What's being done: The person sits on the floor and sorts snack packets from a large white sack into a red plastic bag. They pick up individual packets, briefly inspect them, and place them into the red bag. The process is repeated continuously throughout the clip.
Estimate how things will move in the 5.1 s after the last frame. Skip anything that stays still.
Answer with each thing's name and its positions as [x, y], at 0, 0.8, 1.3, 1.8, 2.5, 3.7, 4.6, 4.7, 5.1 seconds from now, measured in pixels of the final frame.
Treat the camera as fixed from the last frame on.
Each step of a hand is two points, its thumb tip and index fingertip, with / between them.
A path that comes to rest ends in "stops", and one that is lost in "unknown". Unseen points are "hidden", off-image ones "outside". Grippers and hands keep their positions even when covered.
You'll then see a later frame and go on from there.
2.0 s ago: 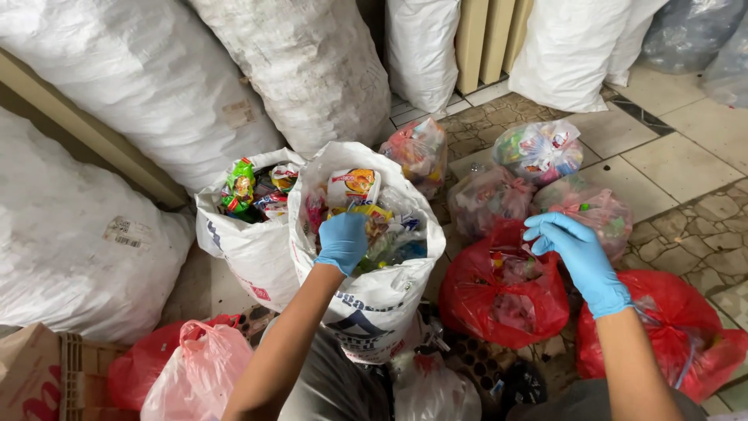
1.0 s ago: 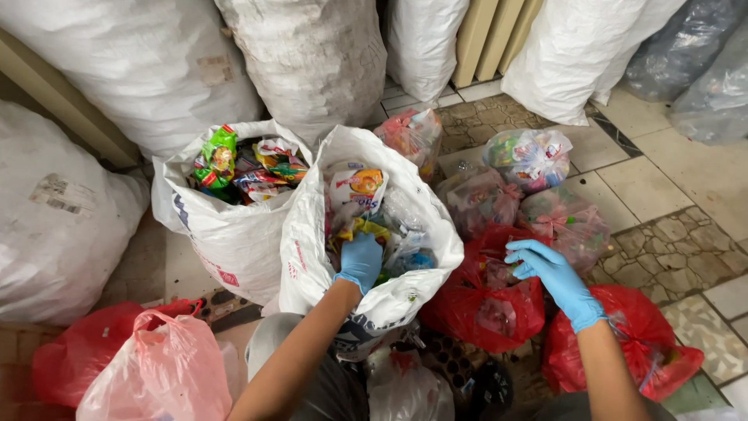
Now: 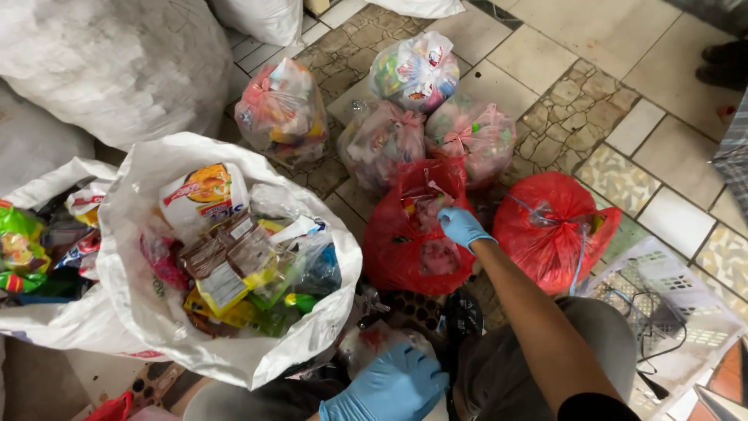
crumpled clear plastic wrapper: hidden hidden [439, 197] [383, 212] [265, 244] stops
left hand: [435, 385]/[442, 382] [395, 398]/[398, 369] [428, 341]/[445, 304] [383, 301]/[388, 282] [228, 274]/[210, 223] [411, 367]/[411, 359] [417, 381]/[414, 371] [418, 387]/[417, 376] [420, 379]/[415, 372]
right hand: [443, 217]/[439, 217] [433, 240]/[424, 242] [451, 186]/[446, 178] [431, 350]/[382, 316] [423, 252]/[405, 254] [425, 248]/[420, 240] [419, 252]/[414, 241] [418, 247]/[414, 237] [420, 200]/[426, 208]

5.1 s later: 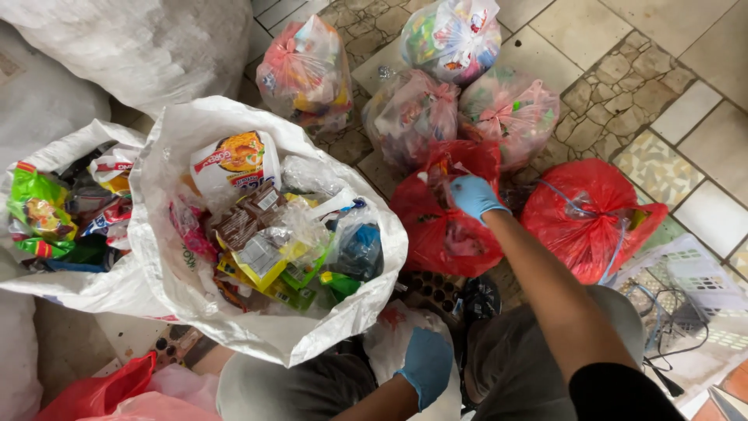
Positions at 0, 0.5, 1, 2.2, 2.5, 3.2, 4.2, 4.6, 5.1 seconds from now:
large white woven sack with dark blue logo: [269, 232] [269, 232] [269, 232] [290, 263] [281, 268] [290, 284] [265, 245] stops
red, yellow and clear snack wrapper: [443, 173] [519, 135] [500, 193] hidden hidden hidden [294, 265] stops
left hand: [444, 366]/[438, 359] [479, 340]/[498, 319] [543, 294]/[575, 211] [346, 284]/[337, 237] [340, 311]/[330, 272] [325, 294]/[321, 249] [321, 357]/[314, 341] [429, 370]/[433, 365] [442, 401]/[440, 382]
right hand: [453, 186]/[457, 194] [545, 148]/[547, 136] [519, 207]/[528, 185] [400, 239]/[409, 253] [360, 279]/[388, 287] [377, 329]/[413, 338] [481, 222]/[483, 223] [462, 234]/[455, 222] [444, 239]/[435, 225]

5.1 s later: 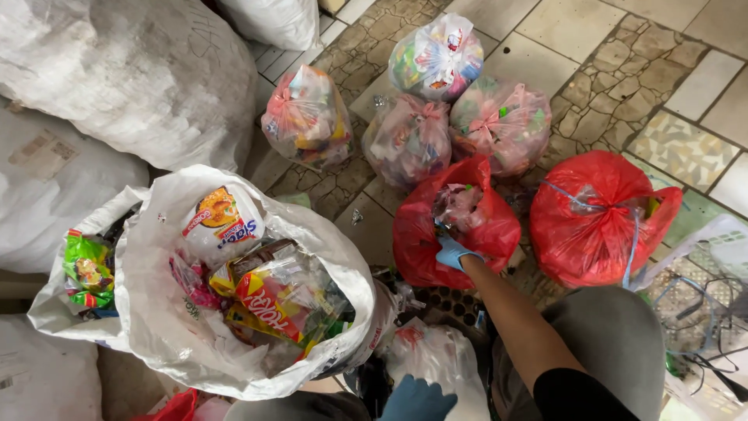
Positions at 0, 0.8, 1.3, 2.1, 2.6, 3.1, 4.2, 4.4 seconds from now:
small green snack wrapper: hidden [428, 202] [262, 290] [257, 364] stops
translucent white wrapper with yellow print: hidden hidden hidden hidden hidden hidden [400, 294] [414, 337]
left hand: outside/[446, 402] [436, 351]/[454, 323] [256, 272]/[268, 249] [449, 380]/[470, 373] [432, 378]/[430, 368] [431, 383]/[440, 368] [453, 321]/[485, 293] [386, 299]/[438, 271]
right hand: [442, 254]/[434, 241] [475, 218]/[455, 201] [447, 283]/[411, 267] [464, 213]/[458, 225] [473, 252]/[465, 223] [475, 228]/[480, 234] [466, 250]/[460, 241] [473, 245]/[437, 223]

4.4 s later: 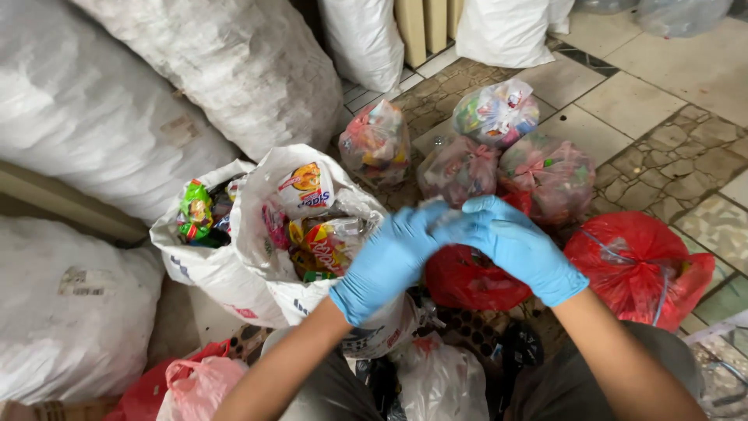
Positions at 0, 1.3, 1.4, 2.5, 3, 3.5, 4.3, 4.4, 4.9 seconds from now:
translucent white wrapper with yellow print: [442, 222] [364, 252] [365, 263] stops
small blue packet: hidden hidden hidden hidden [503, 233] [447, 217] [330, 229] hidden hidden
left hand: [423, 239]/[463, 221] [347, 282]/[339, 284] [342, 283]/[338, 273] [455, 387]/[455, 385] [460, 360]/[480, 353] [453, 273]/[429, 227] [329, 235]/[333, 238] [334, 255]/[332, 261] [333, 304]/[332, 300]
right hand: [492, 223]/[469, 206] [516, 202]/[505, 204] [517, 203]/[506, 204] [481, 266]/[473, 256] [511, 237]/[510, 237] [480, 243]/[467, 212] [496, 227]/[476, 214] [498, 221]/[479, 211] [512, 206]/[499, 204]

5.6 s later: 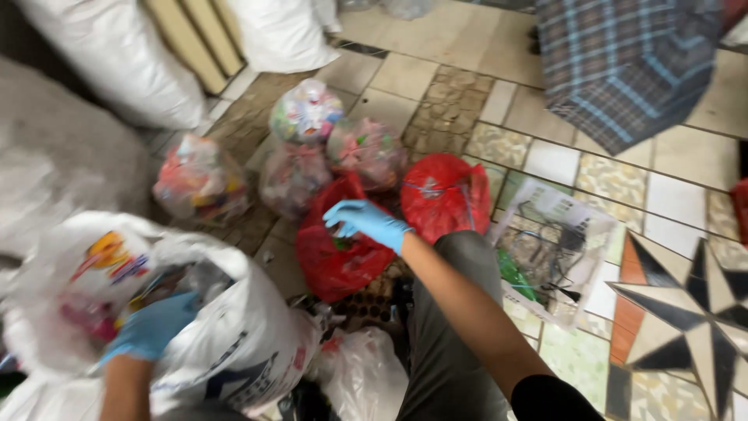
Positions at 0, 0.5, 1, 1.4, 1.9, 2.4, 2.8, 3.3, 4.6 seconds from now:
small clear plastic wrapper: hidden hidden hidden [371, 228] [338, 186] [252, 250] [232, 259] [194, 295] [189, 279]
left hand: [174, 325]/[177, 317] [368, 344]/[366, 335] [352, 363]/[360, 347] [348, 363]/[355, 340] [345, 324]/[352, 314] [267, 283]/[228, 243] [234, 279]/[221, 251] [191, 305]/[189, 308] [194, 281]/[197, 290]
right hand: [332, 217]/[325, 217] [351, 229]/[355, 230] [371, 238]/[362, 229] [369, 238]/[367, 235] [347, 195]/[341, 192] [282, 244]/[264, 252] [274, 275]/[237, 272] [291, 211]/[285, 204] [383, 246]/[379, 227]

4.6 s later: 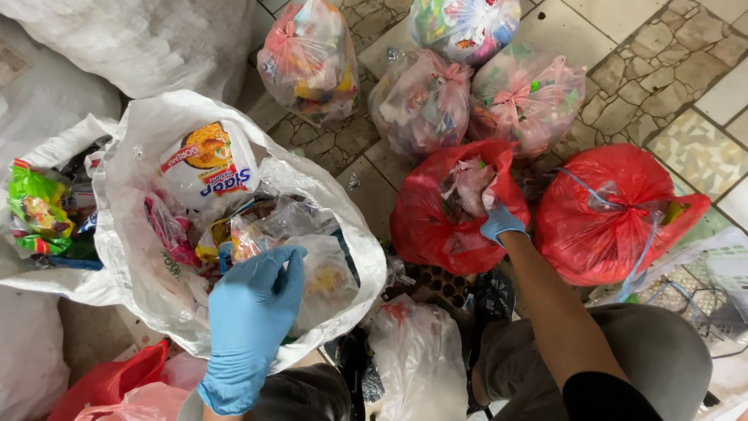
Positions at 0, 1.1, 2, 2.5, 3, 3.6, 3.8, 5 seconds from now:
white instant noodle wrapper: hidden [491, 185] [473, 251] [363, 157] [278, 211] hidden hidden [259, 225]
left hand: [296, 256]/[296, 268] [302, 246]/[310, 242] [428, 287]/[463, 205] [333, 191]/[304, 184] [270, 253]/[265, 219] [324, 266]/[298, 235] [284, 257]/[267, 222] [436, 397]/[444, 377]
right hand: [488, 228]/[492, 202] [476, 204]/[484, 193] [543, 228]/[502, 215] [595, 162]/[558, 141] [597, 163]/[558, 144] [594, 162]/[566, 153] [563, 160]/[542, 155] [451, 250]/[451, 245]

